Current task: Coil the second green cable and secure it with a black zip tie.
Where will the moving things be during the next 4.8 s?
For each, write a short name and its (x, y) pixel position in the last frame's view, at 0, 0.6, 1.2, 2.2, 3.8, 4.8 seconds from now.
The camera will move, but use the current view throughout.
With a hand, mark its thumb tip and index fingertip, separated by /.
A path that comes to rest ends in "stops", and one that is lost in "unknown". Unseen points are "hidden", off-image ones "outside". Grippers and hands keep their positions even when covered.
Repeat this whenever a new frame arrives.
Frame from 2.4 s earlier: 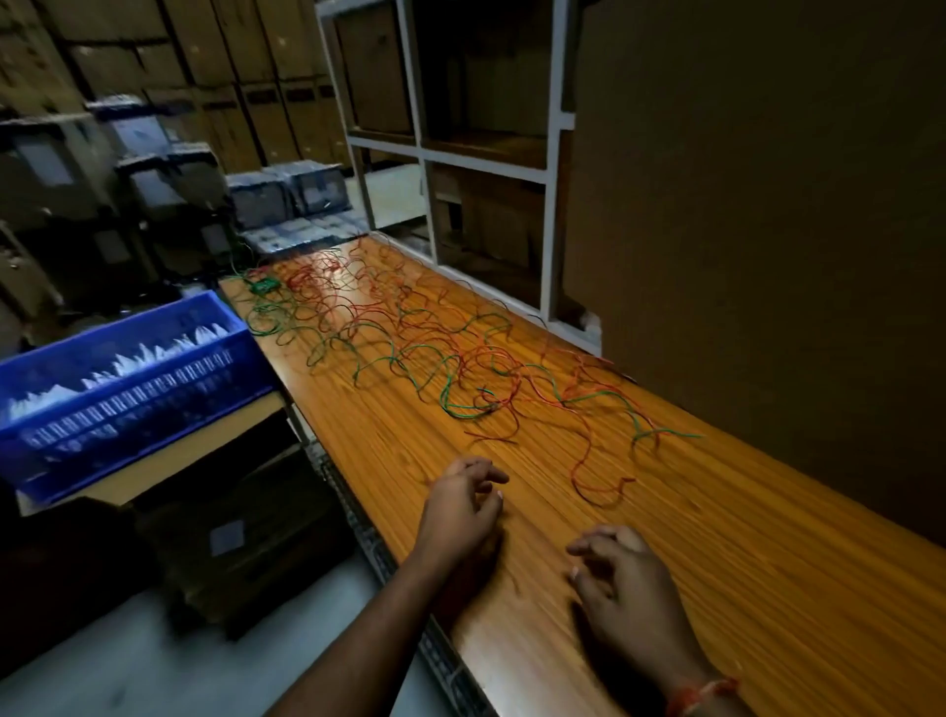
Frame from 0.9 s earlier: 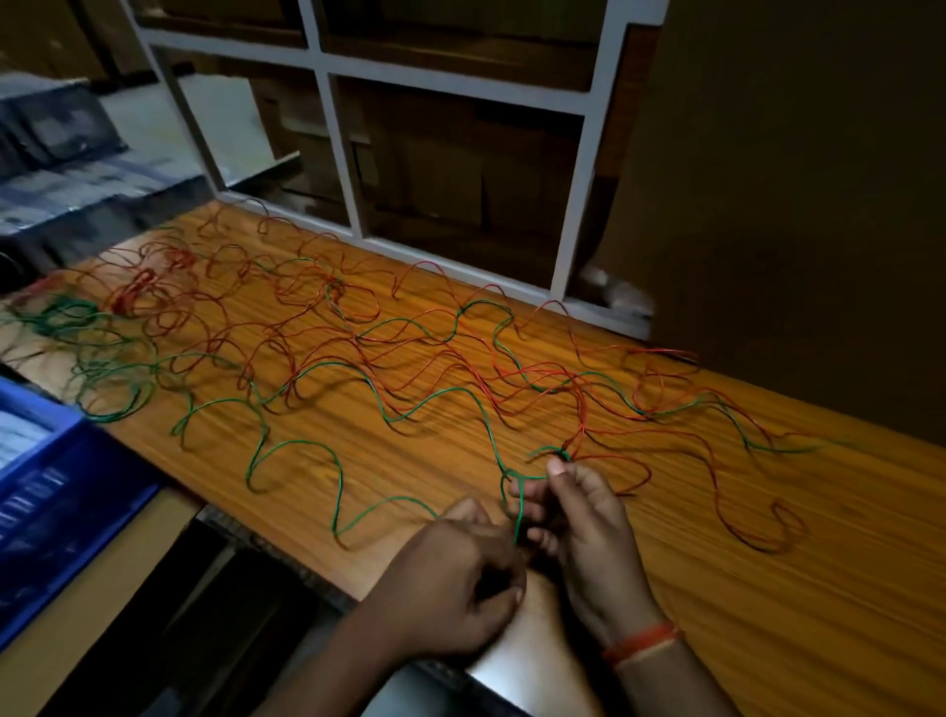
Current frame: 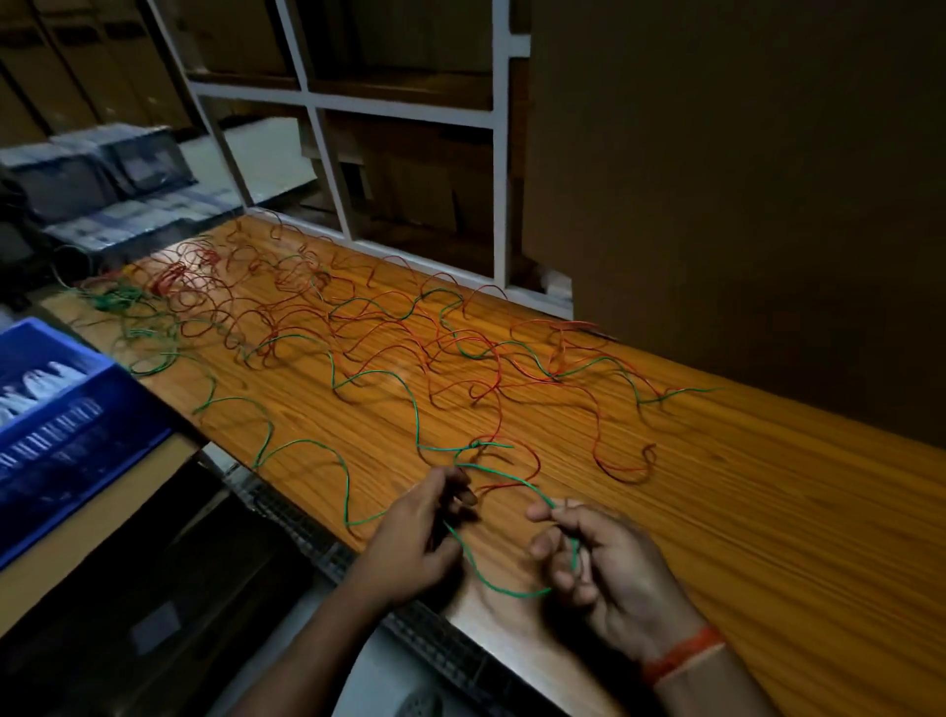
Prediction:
green cable: (303, 442) (308, 417) (315, 402) (273, 422) (317, 523) outside
left hand: (447, 541)/(469, 490) (451, 504)/(470, 470) (458, 485)/(482, 435) (478, 511)/(477, 507) (310, 509)/(315, 510) (535, 695)/outside
right hand: (550, 517)/(529, 519) (542, 515)/(520, 520) (597, 503)/(592, 526) (573, 523)/(584, 549) (581, 629)/(604, 634) (937, 615)/(902, 579)

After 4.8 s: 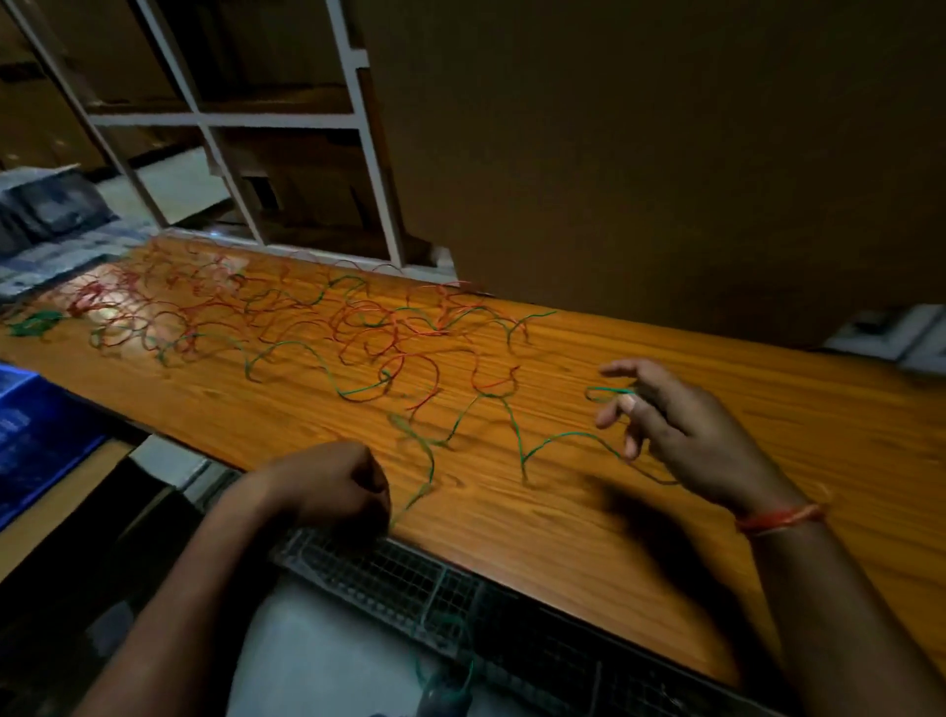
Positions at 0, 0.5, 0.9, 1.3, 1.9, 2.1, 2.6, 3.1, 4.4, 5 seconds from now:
green cable: (432, 466) (576, 455) (550, 292) (547, 321) (613, 392) (650, 357) (705, 385) (708, 369) (663, 365) (605, 348)
left hand: (381, 509)/(379, 527) (519, 342)/(529, 349) (465, 243)/(474, 281) (447, 225)/(467, 216) (577, 326)/(604, 345) (627, 356)/(651, 381) (680, 373)/(666, 393) (668, 334)/(672, 358) (625, 348)/(618, 357) (559, 327)/(556, 325)
right hand: (623, 399)/(600, 380) (591, 298)/(585, 304) (613, 332)/(602, 341) (615, 411)/(613, 408) (658, 393)/(651, 413) (701, 344)/(694, 367) (782, 319)/(757, 330) (723, 347)/(692, 384) (666, 376)/(666, 401) (697, 487)/(696, 493)

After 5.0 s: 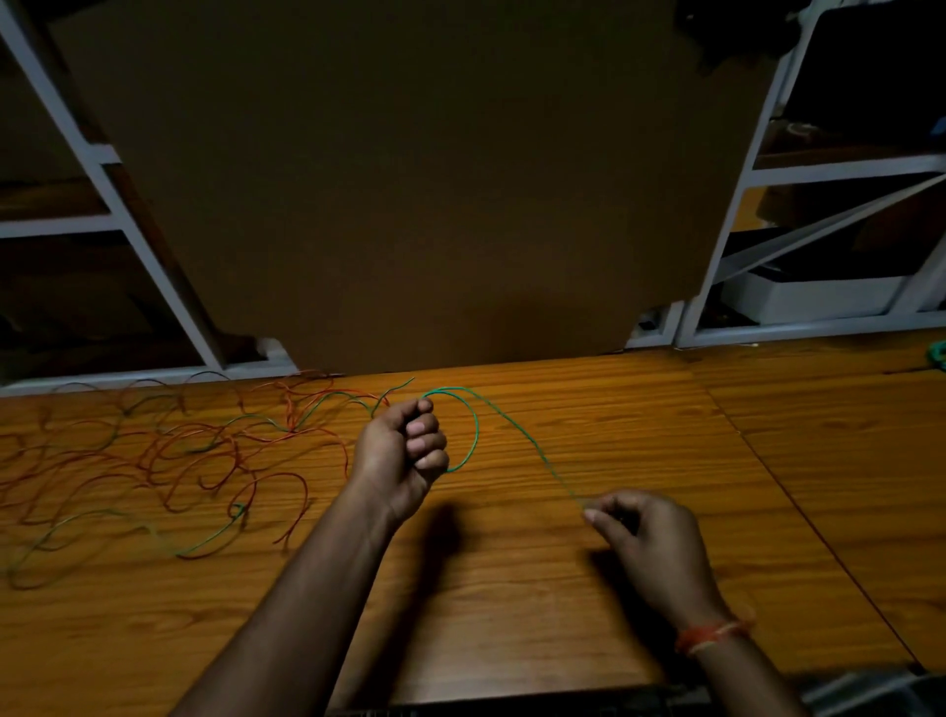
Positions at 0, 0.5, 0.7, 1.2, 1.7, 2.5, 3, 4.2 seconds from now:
green cable: (473, 414) (489, 431) (496, 471) (488, 474) (424, 403) (461, 486) (456, 496) (427, 465)
left hand: (425, 406)/(422, 407) (468, 412)/(483, 426) (473, 420)/(482, 440) (456, 415)/(465, 440) (367, 379)/(354, 390) (431, 441)/(450, 472) (416, 436)/(415, 470) (413, 430)/(431, 457)
right hand: (587, 513)/(589, 519) (499, 464)/(487, 457) (491, 428)/(471, 405) (488, 415)/(496, 453) (538, 499)/(546, 490) (447, 438)/(430, 414) (468, 441)/(466, 488) (449, 471)/(442, 474)

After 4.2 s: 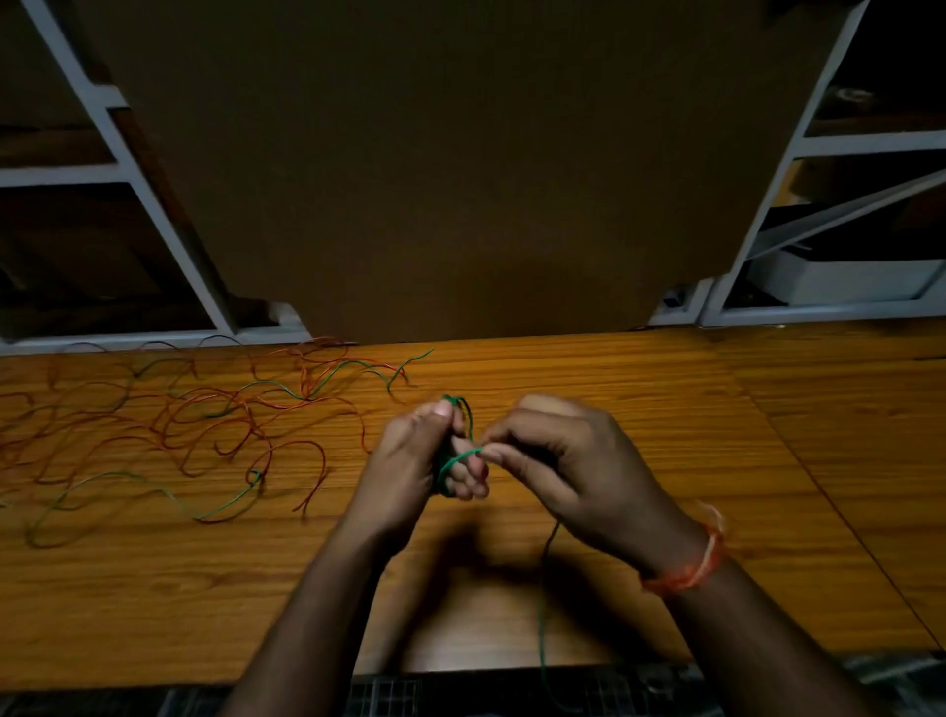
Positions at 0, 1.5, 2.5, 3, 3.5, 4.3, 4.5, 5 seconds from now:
green cable: (463, 439) (409, 432) (477, 486) (472, 460) (393, 454) (476, 498) (470, 473) (407, 449)
left hand: (446, 402)/(464, 431) (350, 402)/(363, 413) (437, 425)/(449, 465) (413, 417)/(420, 437) (351, 409)/(371, 429) (440, 436)/(451, 477) (416, 416)/(422, 445) (352, 411)/(369, 424)
right hand: (489, 446)/(481, 449) (534, 514)/(529, 517) (489, 438)/(491, 472) (499, 457)/(492, 466) (532, 538)/(535, 552) (480, 433)/(471, 461) (499, 436)/(492, 475) (501, 558)/(506, 571)

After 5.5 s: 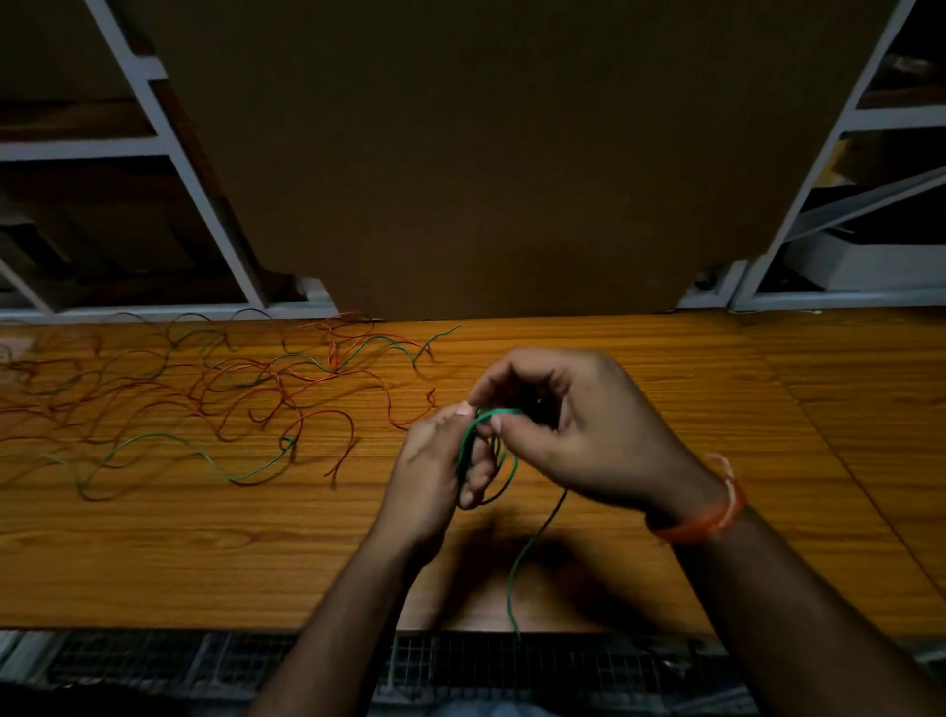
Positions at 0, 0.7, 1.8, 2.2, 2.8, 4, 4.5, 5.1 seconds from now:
green cable: (495, 454) (507, 456) (447, 429) (499, 448) (514, 460) (498, 447) (431, 416) (499, 449)
left hand: (470, 403)/(489, 437) (477, 396)/(486, 427) (406, 392)/(424, 402) (476, 403)/(497, 435) (473, 394)/(485, 430) (448, 395)/(447, 415) (377, 388)/(387, 403) (460, 398)/(483, 435)
right hand: (498, 416)/(475, 403) (525, 390)/(528, 430) (542, 499)/(537, 505) (501, 413)/(470, 365) (508, 411)/(508, 435) (541, 453)/(539, 450) (564, 496)/(557, 498) (498, 397)/(498, 399)

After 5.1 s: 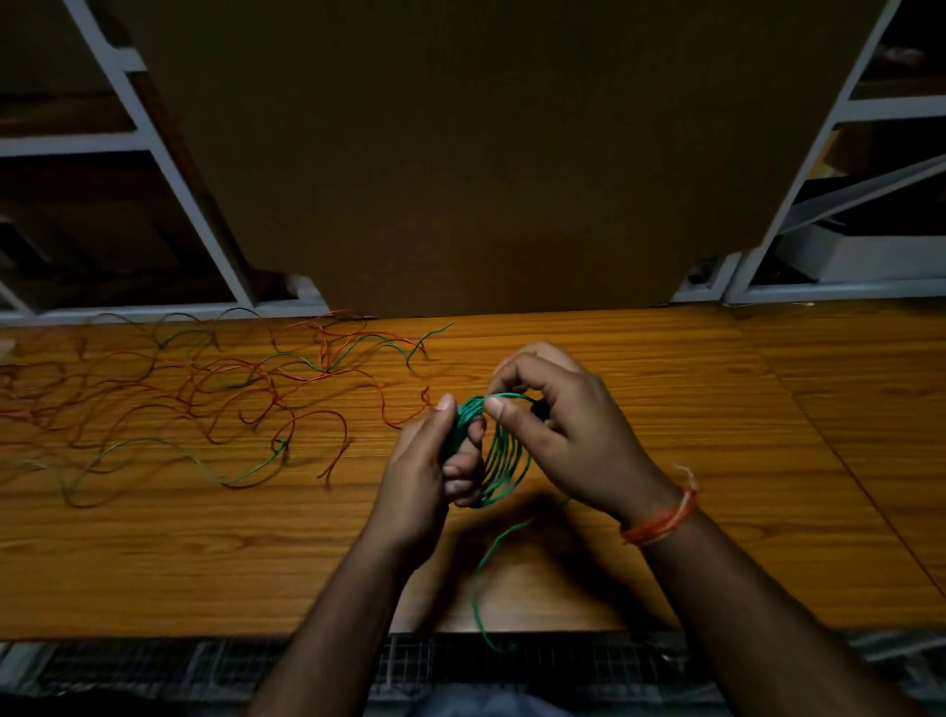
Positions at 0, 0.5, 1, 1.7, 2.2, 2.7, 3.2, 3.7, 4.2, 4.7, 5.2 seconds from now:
green cable: (495, 449) (511, 467) (469, 433) (437, 431) (487, 461) (507, 469) (478, 444) (435, 432) (492, 459) (517, 465) (530, 487)
left hand: (455, 398)/(479, 435) (466, 410)/(473, 441) (411, 394)/(416, 414) (390, 393)/(413, 414) (457, 406)/(476, 452) (468, 409)/(482, 448) (419, 397)/(424, 422) (381, 402)/(398, 415) (473, 415)/(486, 457) (481, 417)/(495, 456) (500, 421)/(505, 463)
right hand: (494, 397)/(494, 398) (515, 394)/(508, 437) (520, 445)/(510, 461) (506, 511)/(511, 522) (487, 420)/(478, 406) (524, 396)/(510, 440) (530, 445)/(527, 463) (533, 533)/(539, 532) (489, 443)/(484, 436) (528, 405)/(521, 389) (538, 409)/(534, 455)

